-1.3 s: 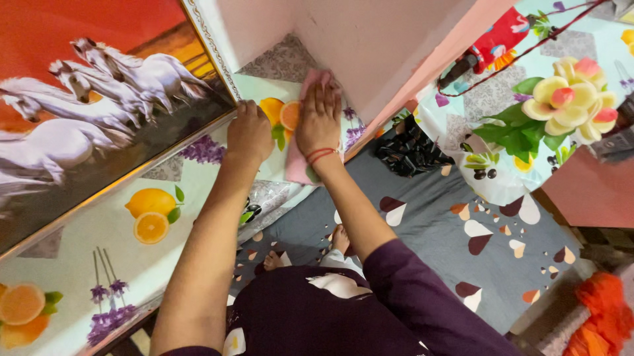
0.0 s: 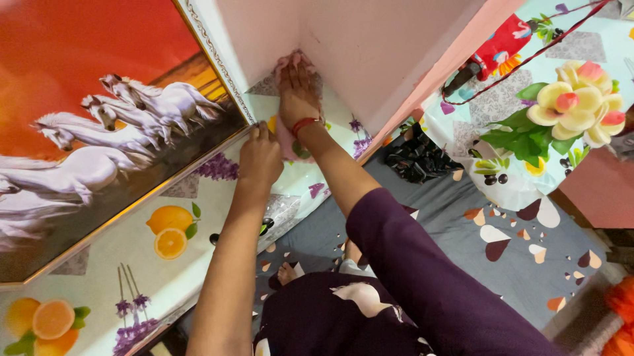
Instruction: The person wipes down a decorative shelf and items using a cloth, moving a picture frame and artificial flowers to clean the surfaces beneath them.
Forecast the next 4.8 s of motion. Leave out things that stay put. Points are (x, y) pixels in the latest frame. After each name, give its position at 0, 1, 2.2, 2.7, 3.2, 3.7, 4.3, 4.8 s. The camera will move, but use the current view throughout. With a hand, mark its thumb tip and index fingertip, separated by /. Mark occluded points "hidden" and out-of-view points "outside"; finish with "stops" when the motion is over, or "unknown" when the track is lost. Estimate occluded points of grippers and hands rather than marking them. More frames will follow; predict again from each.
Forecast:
pink cloth: (294, 104) (322, 165) (355, 171) (256, 214) (307, 172) (244, 188) (241, 185) (290, 168)
left hand: (273, 150)/(267, 132) (275, 158)/(270, 131) (271, 152)/(267, 133) (251, 210)/(226, 184) (250, 223)/(220, 197) (259, 240)/(224, 200) (256, 245)/(221, 203) unknown
right hand: (287, 93)/(284, 65) (320, 152)/(315, 127) (364, 168)/(366, 148) (259, 209)/(242, 188) (305, 159)/(299, 136) (243, 209)/(230, 187) (251, 201)/(235, 177) (281, 162)/(268, 137)

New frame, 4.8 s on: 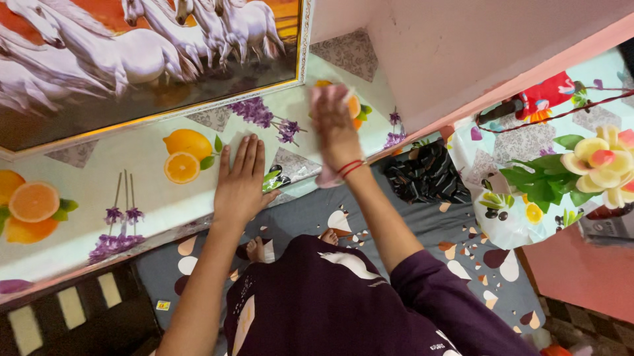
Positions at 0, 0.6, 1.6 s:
pink cloth: (330, 133) (327, 124) (370, 150)
right hand: (323, 125)/(320, 96) (319, 105)/(315, 77) (380, 125)/(383, 100)

